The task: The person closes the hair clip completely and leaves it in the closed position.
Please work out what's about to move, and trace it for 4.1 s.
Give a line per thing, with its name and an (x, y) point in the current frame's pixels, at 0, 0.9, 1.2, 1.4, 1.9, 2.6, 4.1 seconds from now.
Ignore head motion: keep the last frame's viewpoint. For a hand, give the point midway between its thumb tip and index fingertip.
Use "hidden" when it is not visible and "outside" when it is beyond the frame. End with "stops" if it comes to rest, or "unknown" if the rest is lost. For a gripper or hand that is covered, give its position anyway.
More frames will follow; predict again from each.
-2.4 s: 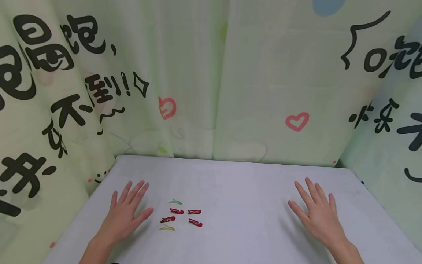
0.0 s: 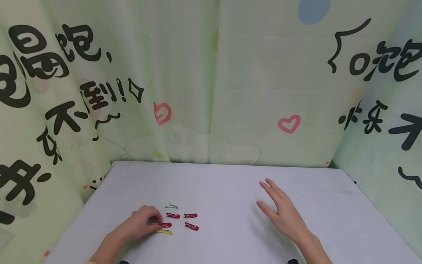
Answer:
red snap hair clip: (165, 224) (172, 212) (178, 210) (183, 208) (197, 206) (210, 206) (220, 209)
left hand: (168, 225) (175, 212) (181, 208) (186, 206) (199, 205) (212, 204) (220, 205)

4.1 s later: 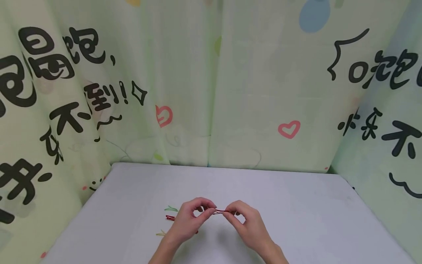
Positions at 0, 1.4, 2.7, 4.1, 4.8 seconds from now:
red snap hair clip: (220, 211) (223, 212) (222, 210) (234, 197) (234, 194)
left hand: (220, 207) (223, 209) (221, 207) (198, 201) (179, 208)
right hand: (229, 212) (231, 213) (230, 209) (244, 198) (243, 194)

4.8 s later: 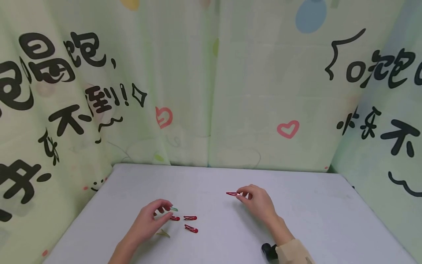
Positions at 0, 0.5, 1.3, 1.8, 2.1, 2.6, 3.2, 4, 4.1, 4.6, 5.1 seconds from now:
yellow snap hair clip: (164, 234) (164, 234) (164, 234) (164, 234) (164, 234) (165, 233) (173, 221) (203, 212) (207, 212) (217, 212) (218, 213)
left hand: (179, 208) (171, 216) (169, 231) (166, 230) (165, 232) (165, 230) (176, 220) (202, 211) (206, 210) (215, 209) (219, 211)
right hand: (242, 194) (243, 196) (248, 198) (250, 197) (251, 195) (255, 192) (252, 189) (238, 201) (235, 204) (227, 211) (229, 212)

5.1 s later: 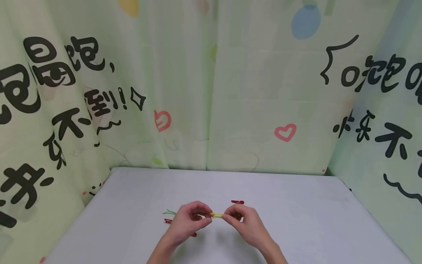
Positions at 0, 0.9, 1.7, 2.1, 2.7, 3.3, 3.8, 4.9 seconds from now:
yellow snap hair clip: (217, 215) (217, 217) (218, 214) (218, 212) (229, 204) (233, 202) (236, 204) (236, 208)
left hand: (217, 214) (217, 215) (216, 212) (216, 209) (198, 203) (181, 203) (173, 212) (173, 218)
right hand: (228, 215) (227, 216) (226, 213) (228, 211) (238, 203) (242, 202) (244, 203) (244, 206)

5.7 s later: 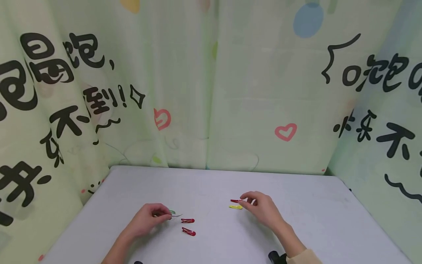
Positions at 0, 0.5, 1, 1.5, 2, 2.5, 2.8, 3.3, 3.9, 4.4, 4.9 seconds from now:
red snap hair clip: (176, 216) (187, 211) (202, 210) (209, 212) (212, 212) (213, 212) (214, 211) (216, 211) (221, 207) (232, 206) (235, 207)
left hand: (178, 214) (186, 210) (202, 209) (210, 211) (214, 212) (214, 211) (215, 210) (215, 209) (206, 205) (184, 200) (173, 201)
right hand: (245, 200) (239, 199) (228, 208) (219, 212) (221, 213) (222, 213) (222, 212) (222, 212) (230, 208) (240, 205) (243, 207)

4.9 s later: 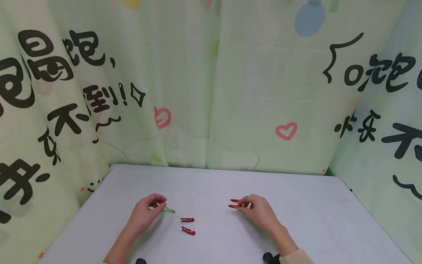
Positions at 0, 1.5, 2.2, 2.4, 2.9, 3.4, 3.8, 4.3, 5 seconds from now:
green snap hair clip: (169, 210) (169, 210) (169, 210) (171, 209) (181, 206) (191, 205) (201, 207) (208, 207) (212, 209)
left hand: (173, 201) (170, 210) (171, 209) (173, 208) (182, 204) (192, 204) (201, 206) (209, 205) (215, 209)
right hand: (243, 206) (244, 209) (244, 204) (244, 204) (244, 202) (236, 202) (226, 205) (219, 206) (224, 208)

